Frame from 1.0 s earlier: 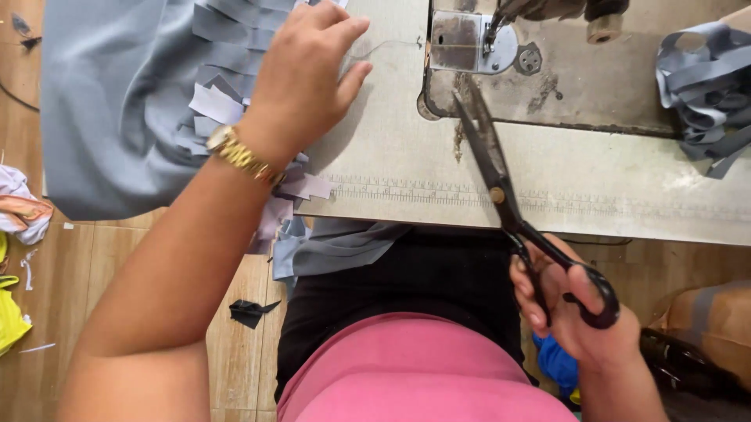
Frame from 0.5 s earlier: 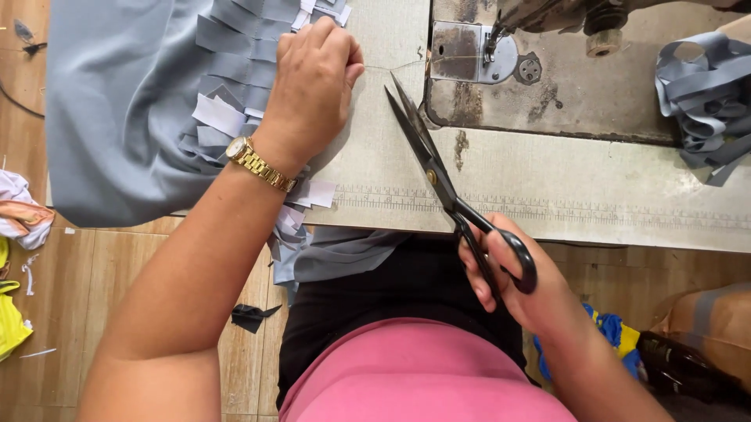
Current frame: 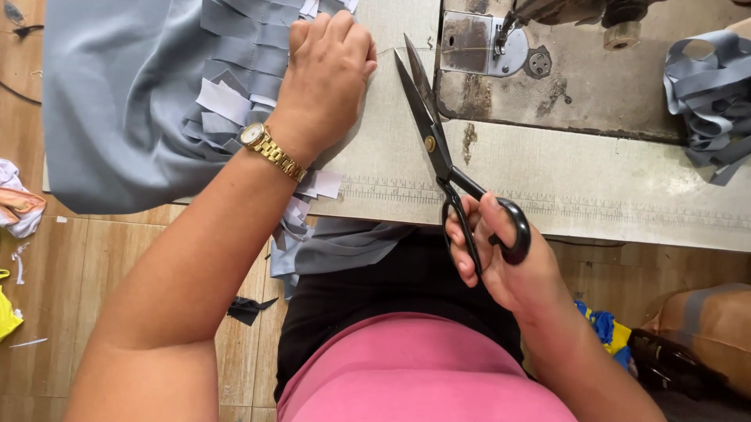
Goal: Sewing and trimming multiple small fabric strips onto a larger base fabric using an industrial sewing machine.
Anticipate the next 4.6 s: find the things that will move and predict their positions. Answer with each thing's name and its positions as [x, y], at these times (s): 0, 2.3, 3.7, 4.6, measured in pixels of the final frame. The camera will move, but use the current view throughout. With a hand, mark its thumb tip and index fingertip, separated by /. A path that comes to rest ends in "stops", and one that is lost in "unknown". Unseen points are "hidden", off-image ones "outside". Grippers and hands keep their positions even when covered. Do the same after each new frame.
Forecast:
large black scissors: [439, 159] [641, 133] [648, 141] [648, 141]
gray fabric with fringe strips: [182, 100] [192, 95] [470, 133] [290, 143]
left hand: [369, 66]/[367, 62] [108, 99]/[34, 60] outside [273, 41]/outside
right hand: [488, 199]/[458, 212] [623, 205]/[647, 186] [535, 350]/[513, 318] [402, 195]/[440, 123]

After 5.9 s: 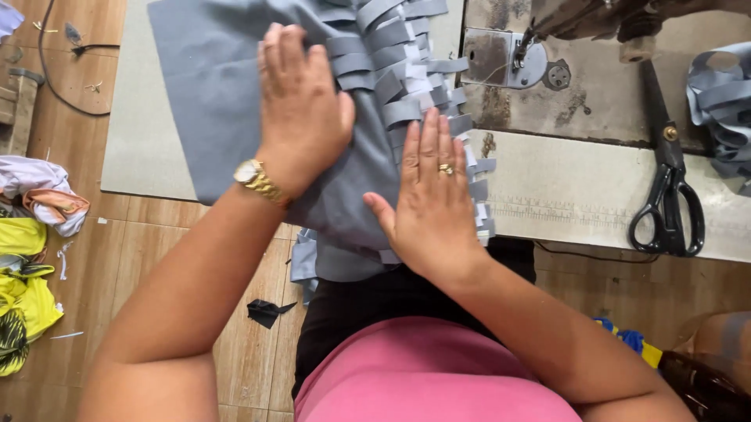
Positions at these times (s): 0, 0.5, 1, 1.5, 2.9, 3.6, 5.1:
large black scissors: [669, 152] [669, 152] [669, 152] [669, 152] [669, 152] [669, 152] [478, 166]
gray fabric with fringe strips: [343, 147] [336, 149] [309, 145] [328, 153] [333, 177] [334, 175] [339, 162]
left hand: [336, 99]/[315, 57] [364, 98]/[319, 27] [346, 128]/[351, 78] [354, 99]/[318, 41] [321, 113]/[328, 70] [347, 96]/[352, 61] [388, 57]/[393, 50]
right hand: [366, 195]/[415, 123] [460, 154]/[461, 104] [305, 128]/[305, 45] [398, 112]/[420, 58] [328, 140]/[342, 70] [571, 193]/[597, 151] [548, 221]/[507, 225]

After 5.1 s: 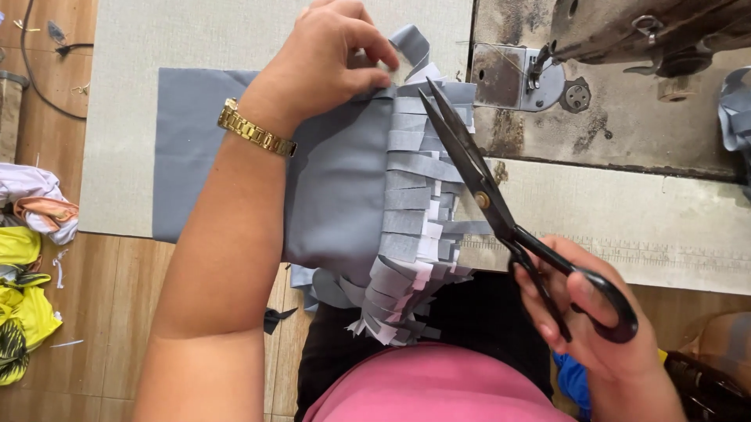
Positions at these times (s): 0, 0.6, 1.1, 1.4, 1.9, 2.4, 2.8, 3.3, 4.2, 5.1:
large black scissors: [493, 211] [457, 187] [457, 189] [455, 179] [654, 219] [698, 187] [695, 182] [712, 185] stops
gray fabric with fringe strips: [338, 188] [338, 188] [338, 188] [339, 189] [337, 195] [337, 195] [338, 198] [351, 200] [362, 205] [358, 203]
left hand: [389, 75]/[394, 69] [394, 62]/[392, 65] [392, 59]/[390, 68] [392, 57]/[389, 63] [363, 34]/[375, 45] [367, 97]/[444, 77] [360, 106]/[359, 93] [430, 193]/[451, 154] [449, 234]/[460, 169] [449, 229]/[470, 166]
right hand: [574, 278]/[523, 268] [537, 230]/[489, 236] [520, 241]/[491, 251] [518, 226]/[484, 235] [647, 281]/[672, 273] [673, 258]/[708, 237] [680, 255]/[710, 227] [667, 254]/[692, 218] [473, 168]/[484, 131] [497, 197]/[469, 185]

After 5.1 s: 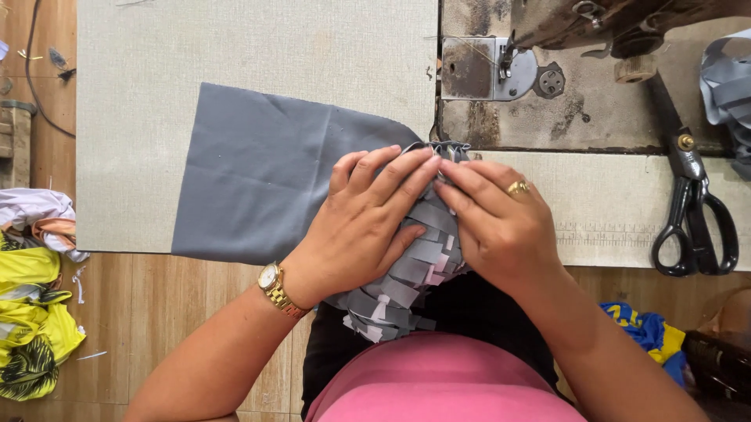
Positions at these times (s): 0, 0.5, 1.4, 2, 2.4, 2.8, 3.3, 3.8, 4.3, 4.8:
large black scissors: [686, 159] [686, 159] [682, 160] [620, 219] [578, 243] [572, 234] [683, 181] [695, 159] stops
gray fabric with fringe strips: [334, 205] [336, 204] [359, 218] [357, 214] [355, 214] [355, 215] [354, 211] [352, 213] [354, 202] [360, 211]
left hand: [423, 225]/[437, 161] [422, 226]/[446, 179] [461, 139]/[453, 138] [454, 142]/[447, 142] [457, 142]/[446, 143] [456, 139]/[446, 141] outside [421, 183]/[464, 164] [446, 181]/[461, 175] [418, 198]/[459, 162]
right hand: [464, 191]/[437, 180] [446, 141]/[447, 142] [664, 250]/[693, 218] [668, 311]/[656, 274] [634, 324]/[640, 297] [624, 312]/[632, 284] [671, 245]/[710, 235] [645, 223]/[669, 192] [477, 213]/[471, 184] [501, 216]/[507, 177]

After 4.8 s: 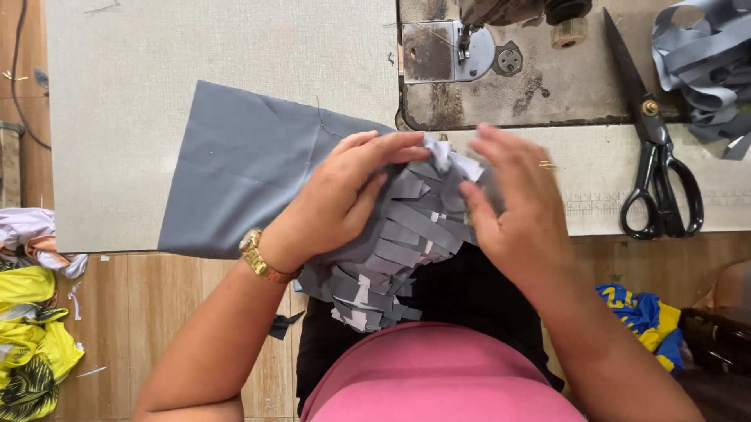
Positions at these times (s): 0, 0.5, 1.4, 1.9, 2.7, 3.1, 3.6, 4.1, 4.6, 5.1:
gray fabric with fringe strips: [329, 193] [343, 197] [403, 186] [398, 177] [409, 176] [403, 171] [410, 194] [409, 203] [406, 207] [410, 197]
left hand: [382, 175]/[416, 137] [372, 193]/[393, 145] [450, 145]/[441, 78] [443, 135]/[433, 68] [396, 178]/[391, 122] [268, 267]/[180, 261] [369, 277]/[341, 242] [340, 318]/[340, 297] [362, 320]/[359, 293] [359, 289]/[346, 251]
right hand: [463, 188]/[465, 150] [360, 221]/[400, 139] [462, 153]/[493, 51] [452, 142]/[487, 41] [454, 232]/[482, 162] [498, 275]/[515, 249] [495, 282]/[475, 272] [473, 331]/[468, 293] [499, 305]/[495, 294] [462, 293]/[468, 259]

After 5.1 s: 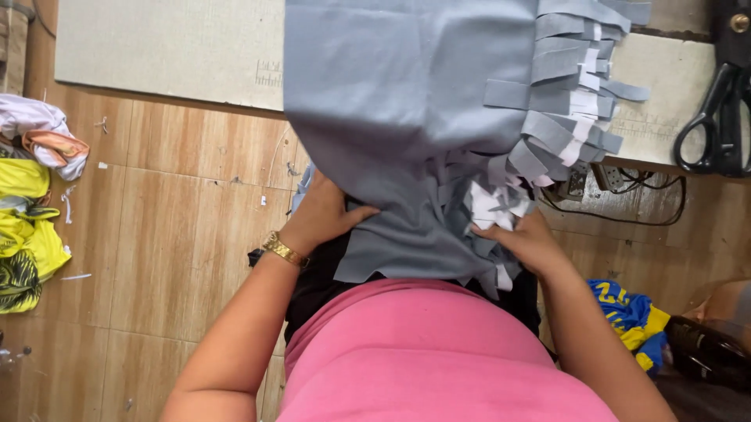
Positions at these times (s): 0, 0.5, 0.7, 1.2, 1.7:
gray fabric with fringe strips: [440, 117] [433, 109] [431, 108] [427, 96] [430, 95]
left hand: [369, 206]/[362, 164] [383, 243]/[377, 228] [344, 197]/[348, 169] [369, 163]/[366, 169] [270, 125]/[268, 131]
right hand: [475, 230]/[486, 200] [440, 209]/[461, 182] [439, 216]/[454, 188] [438, 213]/[466, 182] [707, 173]/[696, 152]

